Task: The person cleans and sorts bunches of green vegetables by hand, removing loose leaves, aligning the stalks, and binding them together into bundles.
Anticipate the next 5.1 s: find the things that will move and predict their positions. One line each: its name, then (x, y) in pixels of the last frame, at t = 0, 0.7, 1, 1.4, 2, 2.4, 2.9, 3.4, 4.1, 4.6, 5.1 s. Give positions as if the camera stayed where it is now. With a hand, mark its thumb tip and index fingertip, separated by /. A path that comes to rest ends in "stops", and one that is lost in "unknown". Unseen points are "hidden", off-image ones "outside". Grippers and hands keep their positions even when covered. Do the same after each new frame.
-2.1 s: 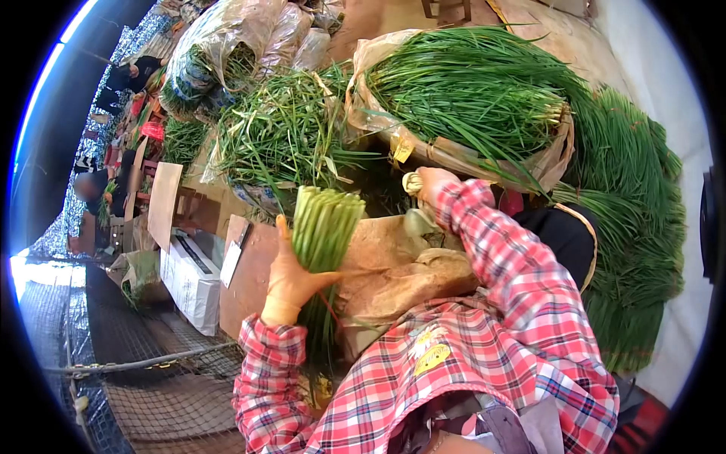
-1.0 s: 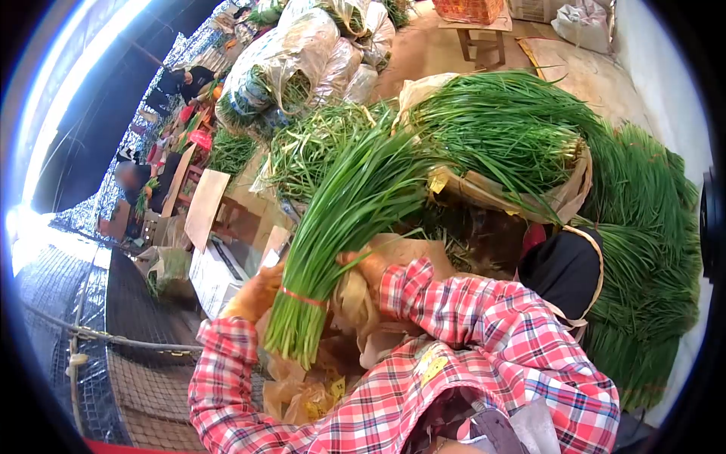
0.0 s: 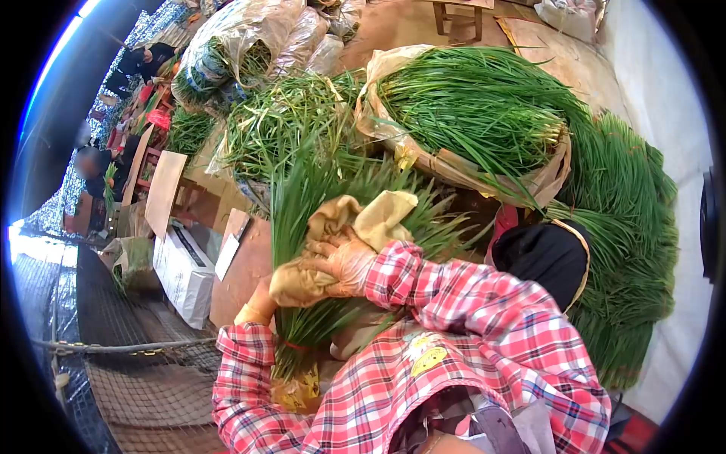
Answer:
chive bundle tied with red string: (301, 233) (325, 275) (331, 291) (331, 271) (354, 260) (351, 282) (351, 276) (353, 257) (350, 270) (346, 267) (345, 265)
beige wiping cloth: (335, 244) (435, 193) (317, 189) (391, 165) (497, 137) (333, 247) (318, 221) (427, 217) (350, 230) (388, 146) (418, 204)
left hand: (311, 289)/(311, 260) (281, 312)/(283, 297) (292, 310)/(295, 296) (286, 306)/(284, 291) (346, 308)/(361, 273) (360, 337)/(364, 307) (331, 256)/(272, 234) (342, 278)/(334, 244) (342, 282)/(336, 246) (339, 289)/(320, 256) (338, 290)/(323, 259)
right hand: (324, 292)/(303, 259) (430, 194)/(429, 198) (317, 215)/(304, 196) (429, 256)/(436, 251) (516, 122)/(499, 110) (330, 277)/(316, 248) (322, 219)/(317, 208) (410, 209)/(412, 213) (339, 230)/(332, 227) (397, 176)/(379, 170) (409, 210)/(407, 211)

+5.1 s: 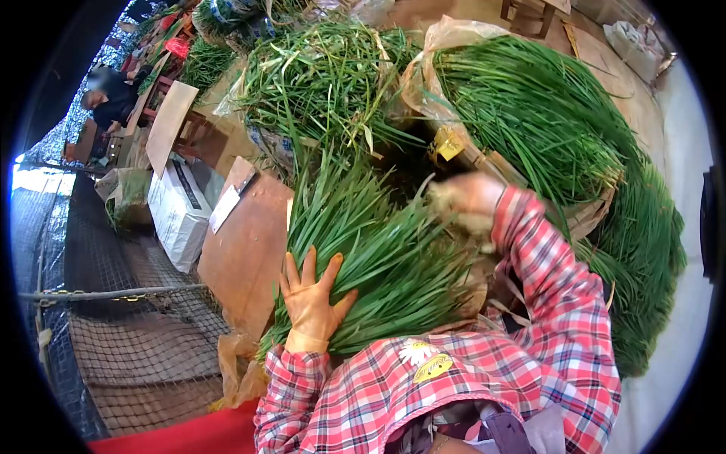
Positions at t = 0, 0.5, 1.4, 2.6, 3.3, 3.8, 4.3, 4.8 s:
chive bundle tied with red string: (363, 267) (367, 282) (351, 251) (409, 271) (439, 256) (420, 245) (273, 159) (653, 72)
beige wiping cloth: (459, 210) (348, 216) (391, 295) (451, 244) (511, 342) (531, 384) (556, 347) (556, 347)
left hand: (350, 292)/(340, 256) (351, 293)/(343, 252) (356, 288)/(335, 241) (377, 298)/(386, 247) (391, 259)/(407, 218) (377, 243)/(377, 204) (292, 158)/(277, 115) unknown
right hand: (448, 215)/(444, 213) (356, 252)/(349, 250) (415, 317)/(398, 291) (460, 250)/(458, 239) (523, 381)/(527, 376) (520, 380)/(522, 377) (540, 390)/(550, 385) (480, 302)/(586, 151)

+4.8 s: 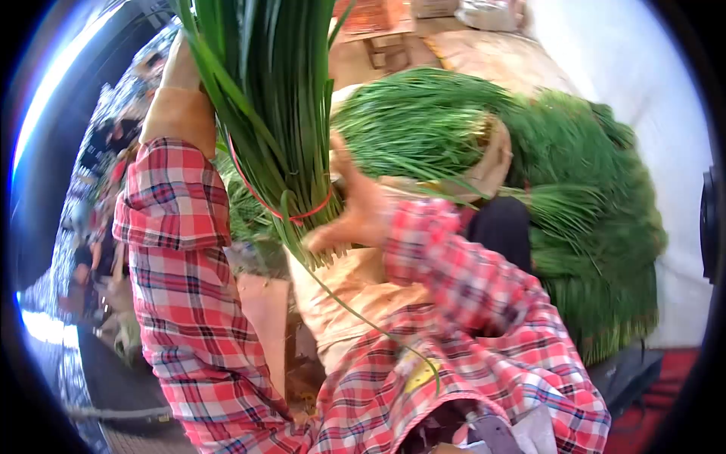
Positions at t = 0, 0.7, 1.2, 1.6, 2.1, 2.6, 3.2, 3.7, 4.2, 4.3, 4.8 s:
chive bundle tied with red string: (272, 91) (600, 186) (564, 196) (588, 154) (486, 99) (467, 104) (430, 103) (466, 91) (593, 197) (581, 210) (554, 240)
single chive leaf: hidden hidden hidden hidden hidden (496, 236) (443, 189) (480, 187) stops
left hand: (188, 8)/outside (375, 170)/(362, 155) (418, 217)/(423, 215) (517, 117)/(523, 127) (468, 81)/(485, 92) (449, 100)/(460, 103) (408, 95)/(425, 87) (434, 117)/(434, 112) (551, 151)/(542, 123) (518, 146)/(511, 125) (483, 175)/(474, 165)
right hand: (319, 244)/(335, 133) (600, 193)/(588, 182) (584, 199)/(570, 191) (600, 150)/(584, 147) (572, 238)/(567, 251) (513, 243)/(513, 245) (469, 200)/(468, 200) (527, 192)/(519, 177) (601, 198)/(590, 193) (582, 213)/(574, 216) (546, 242)/(543, 258)

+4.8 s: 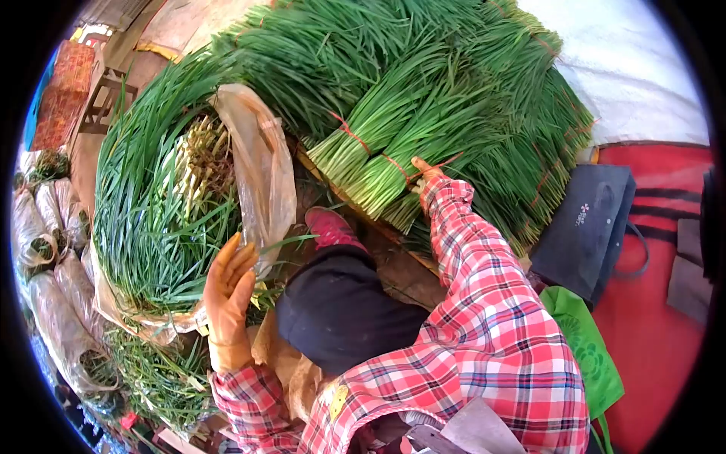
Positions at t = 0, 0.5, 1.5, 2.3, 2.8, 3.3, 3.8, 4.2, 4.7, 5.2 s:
beige wiping cloth: (431, 252) (431, 252) (431, 252) (475, 255) (272, 319) (208, 343) (211, 347) (213, 342) (222, 351) (217, 393)
left hand: (252, 273)/(235, 238) (231, 344)/(212, 314) (248, 372)/(235, 355) (253, 389)/(227, 369) (242, 411)/(185, 357) (198, 387)/(178, 371) (203, 395)/(184, 380) (208, 390)/(192, 378) (213, 377)/(198, 366) (214, 439)/(195, 429)
right hand: (410, 157)/(420, 166) (372, 234)/(364, 232) (273, 411)/(245, 389) (486, 238)/(484, 231) (401, 345)/(369, 314) (417, 204)/(425, 201) (281, 282)/(268, 276) (374, 249)/(365, 236) (364, 263)/(360, 242) (395, 260)/(394, 242)

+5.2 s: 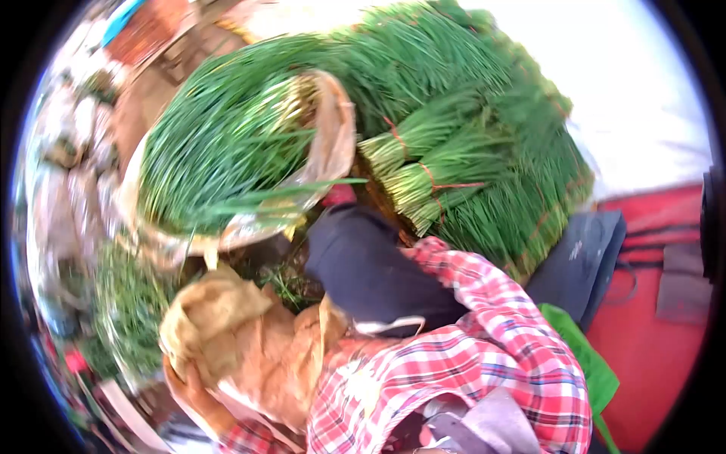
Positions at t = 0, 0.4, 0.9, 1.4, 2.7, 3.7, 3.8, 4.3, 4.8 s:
beige wiping cloth: (210, 318) (201, 393) (214, 397) (209, 394) (445, 164) (311, 182) hidden hidden hidden
left hand: (187, 360)/(167, 347) (199, 413)/(182, 405) (213, 426)/(195, 418) (207, 427)/(184, 414) (231, 372)/(209, 353) (212, 407)/(203, 400) (227, 428)/(223, 423) (360, 436)/(362, 435) (375, 418)/(379, 421)
right hand: (409, 251)/(411, 237) (472, 261)/(478, 253) (452, 257)/(459, 256) (460, 224)/(466, 235) (454, 132)/(451, 113) (211, 111)/(202, 104) (185, 166)/(174, 155) (240, 238)/(232, 227) (253, 280)/(250, 267)

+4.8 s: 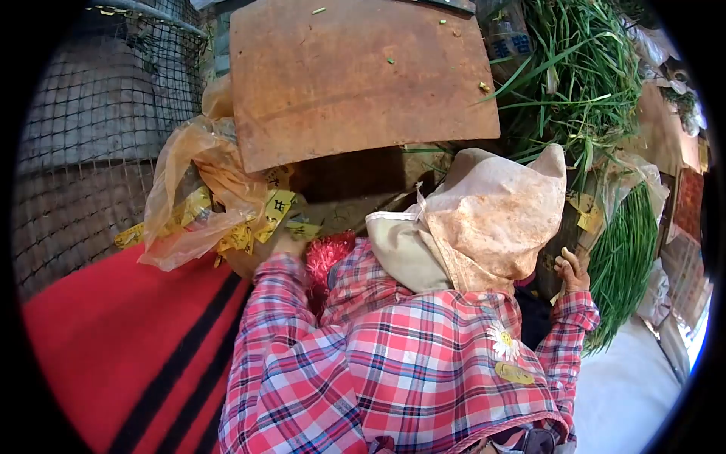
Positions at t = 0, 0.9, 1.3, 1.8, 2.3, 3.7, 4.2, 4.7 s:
red tying string: hidden (342, 240) (320, 235) (351, 174) (392, 95) (594, 143) stops
bunch of untied chives: hidden hidden hidden hidden hidden (634, 223) (623, 211) (623, 222)
left hand: (310, 239)/(293, 235) (343, 238)/(327, 236) (319, 236)/(319, 232) (338, 121)/(341, 112) (384, 7)/(386, 3) (625, 180)/(637, 170) (646, 205)/(649, 192) (624, 222)/(617, 221)
right hand: (565, 262)/(565, 251) (544, 280)/(543, 270) (533, 284)/(533, 273) (527, 289)/(527, 278) (523, 296)/(523, 287) (627, 238)/(650, 233) (621, 241)/(644, 223) (600, 261)/(629, 248)

